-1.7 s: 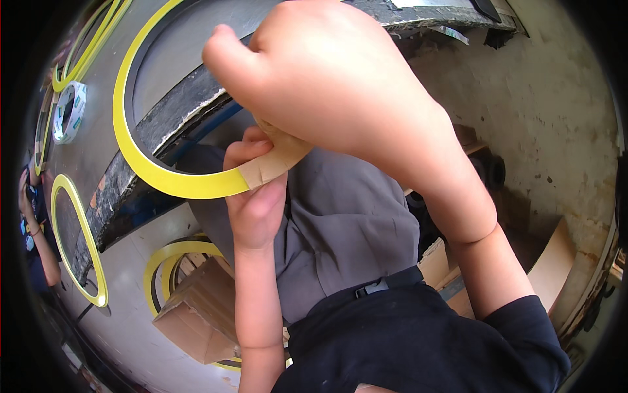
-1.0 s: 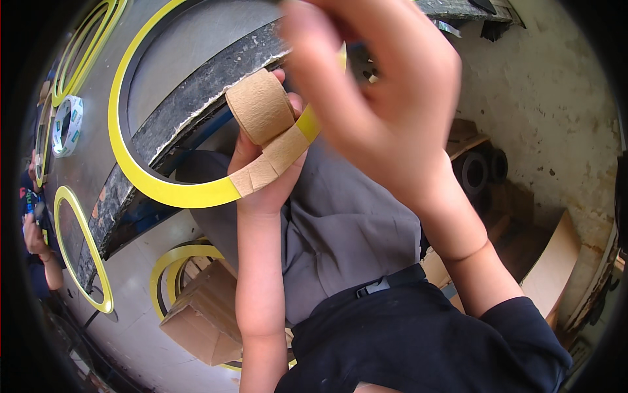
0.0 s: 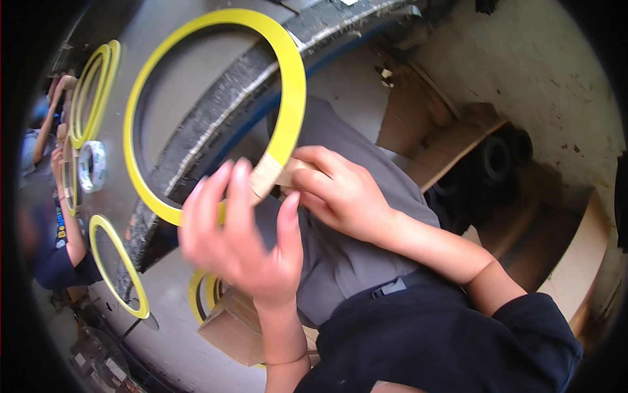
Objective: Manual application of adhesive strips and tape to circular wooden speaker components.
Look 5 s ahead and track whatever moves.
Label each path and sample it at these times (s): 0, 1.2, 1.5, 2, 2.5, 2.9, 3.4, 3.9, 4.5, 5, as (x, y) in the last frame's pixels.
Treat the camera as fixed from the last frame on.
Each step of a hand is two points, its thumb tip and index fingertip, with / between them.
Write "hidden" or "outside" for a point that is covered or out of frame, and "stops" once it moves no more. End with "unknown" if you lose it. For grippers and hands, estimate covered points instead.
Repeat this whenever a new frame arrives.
large yellow ring partly wrapped in brown paper: (215, 117) (212, 120) (214, 118) (215, 119) (215, 125) (211, 123) (211, 132) (221, 124) stops
roll of brown crepe paper tape: (292, 175) (326, 220) (289, 174) (284, 190) (269, 160) (260, 140) (241, 122) (271, 156) (296, 184) (300, 183)
left hand: (278, 188)/(236, 163) (273, 198)/(240, 172) (266, 188)/(236, 171) (247, 185)/(240, 195) (237, 224)/(213, 235) (236, 213)/(232, 174) (259, 217)/(244, 176) (227, 165)/(242, 132) (274, 193)/(284, 150) (278, 227)/(250, 213)
right hand: (293, 197)/(301, 183) (301, 207)/(291, 187) (265, 153)/(264, 146) (266, 158)/(266, 150) unknown

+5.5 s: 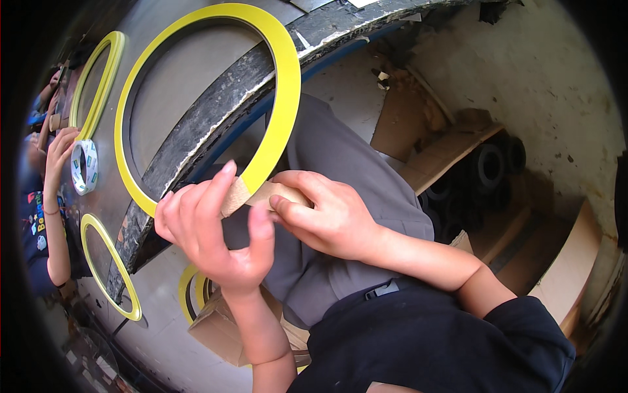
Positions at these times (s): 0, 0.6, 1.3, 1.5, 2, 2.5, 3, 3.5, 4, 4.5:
large yellow ring partly wrapped in brown paper: (207, 112) (205, 121) (200, 132) (196, 131) (196, 130) (205, 120) (207, 128) stops
roll of brown crepe paper tape: (289, 199) (290, 203) (293, 208) (285, 224) (244, 145) (246, 142) (247, 140) (291, 194) (296, 180) (293, 182)
left hand: (255, 194)/(233, 171) (246, 193)/(228, 178) (260, 199)/(238, 189) (260, 196)/(236, 186) (260, 196)/(225, 206) (213, 159)/(225, 128) (221, 162)/(255, 117) (257, 199)/(272, 162) (254, 194)/(254, 174) (236, 200)/(173, 235)
right hand: (277, 218)/(279, 204) (280, 220)/(278, 206) (281, 188)/(271, 176) (279, 201)/(275, 182) (208, 137)/(252, 150) (196, 101)/(230, 99) (266, 119)/(276, 126) (278, 208)/(279, 178) (288, 197)/(291, 184) (289, 194)/(291, 180)

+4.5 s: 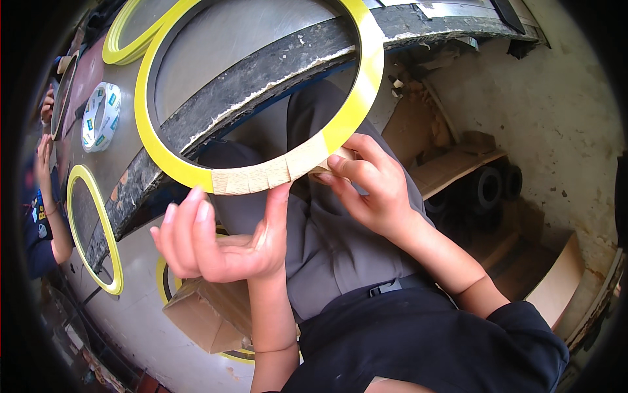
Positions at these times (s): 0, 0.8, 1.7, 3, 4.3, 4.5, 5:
roll of brown crepe paper tape: (332, 165) (331, 163) (364, 173) hidden (351, 185) (343, 183) (324, 163)
left hand: (271, 172)/(202, 196) (280, 172)/(298, 191) (306, 173)/(301, 158) (273, 112)/(295, 93) (331, 192)/(352, 175) (337, 193)/(331, 154) (330, 208)/(278, 156)
right hand: (323, 176)/(332, 161) (322, 178)/(330, 159) (362, 154)/(355, 133) (259, 69)/(308, 81) (335, 214)/(353, 196) (346, 213)/(365, 185) (326, 180)/(317, 153)

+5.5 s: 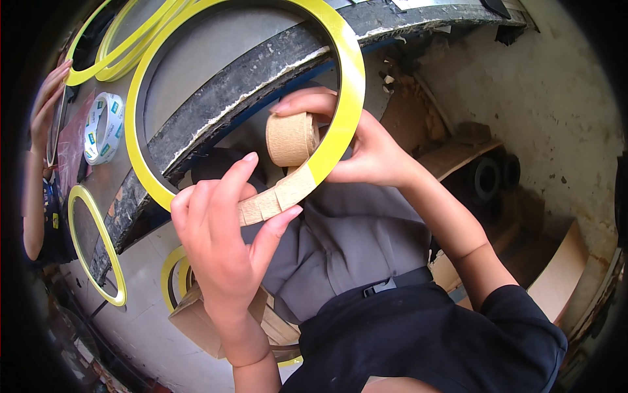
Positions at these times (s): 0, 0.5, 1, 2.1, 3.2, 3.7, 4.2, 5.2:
large yellow ring partly wrapped in brown paper: (244, 103) (241, 103) (242, 103) (232, 104) (221, 105) (224, 112) (227, 107) (239, 101)
roll of brown crepe paper tape: (292, 139) (274, 128) (255, 104) (333, 249) (269, 151) (258, 141) (332, 193) (266, 137)
left hand: (290, 209)/(245, 153) (259, 126)/(238, 102) (254, 117)/(228, 65) (258, 211)/(267, 184) (256, 202)/(243, 192) (275, 212)/(280, 195) (258, 209)/(252, 162) (223, 169)/(254, 123)
right hand: (310, 168)/(280, 114) (279, 166)/(260, 104) (306, 120)/(279, 73) (342, 264)/(311, 244) (264, 208)/(256, 111) (248, 173)/(256, 106) (352, 301)/(307, 103) (256, 155)/(269, 115)

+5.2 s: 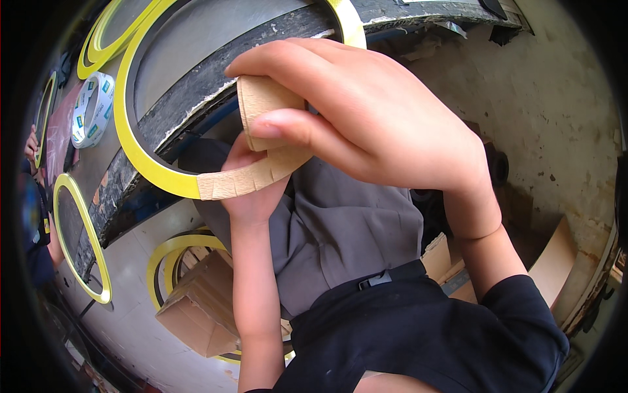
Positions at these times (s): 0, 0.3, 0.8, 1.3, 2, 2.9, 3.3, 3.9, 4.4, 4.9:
large yellow ring partly wrapped in brown paper: (239, 81) (242, 78) (241, 79) (241, 79) (240, 73) (234, 78) (240, 70) (240, 70) (240, 70) (240, 64)
roll of brown crepe paper tape: (272, 111) (269, 108) (295, 154) (323, 158) (343, 163) (294, 107) (277, 89) (297, 128) (317, 152) (325, 126)
left hand: (218, 150)/(252, 105) (213, 111)/(267, 69) (275, 169)/(276, 117) (300, 220)/(289, 210) (292, 155)/(283, 132) (248, 142)/(269, 114) (233, 101)/(277, 59) (284, 153)/(284, 96) (276, 163)/(293, 136) (275, 145)/(291, 118)
right hand: (261, 128)/(275, 90) (262, 99)/(284, 79) (299, 196)/(326, 157) (318, 176)/(313, 154) (331, 148)/(323, 120) (260, 74)/(289, 77) (262, 35)/(278, 23) (307, 177)/(334, 136) (311, 159)/(317, 138) (312, 149)/(323, 140)

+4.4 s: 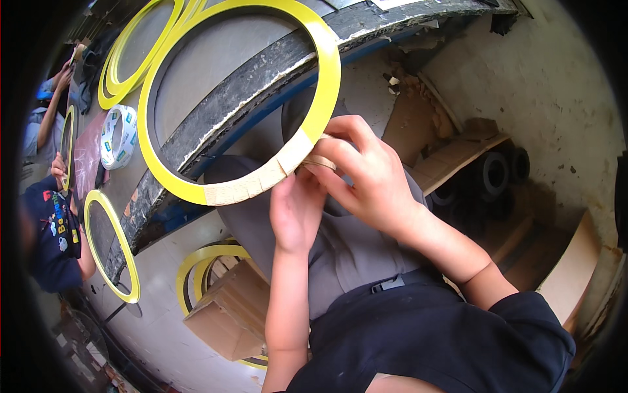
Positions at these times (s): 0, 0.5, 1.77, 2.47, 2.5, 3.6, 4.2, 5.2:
large yellow ring partly wrapped in brown paper: (238, 100) (239, 95) (234, 95) (226, 85) (224, 83) (226, 91) (228, 91) (235, 99)
roll of brown crepe paper tape: (319, 165) (326, 140) (318, 160) (310, 152) (312, 151) (320, 175) (321, 176) (314, 173)
left hand: (285, 177)/(301, 151) (278, 162)/(287, 138) (253, 178)/(205, 194) (259, 173)/(264, 166) (261, 175)/(265, 165) (262, 179)/(183, 180) (258, 180)/(185, 191) (237, 185)/(181, 203)
right hand: (314, 172)/(316, 153) (316, 162)/(323, 153) (322, 174)/(319, 159) (314, 169)/(308, 152) (309, 169)/(303, 152) (327, 185)/(321, 167) (327, 187)/(320, 168) (315, 187)/(310, 168)

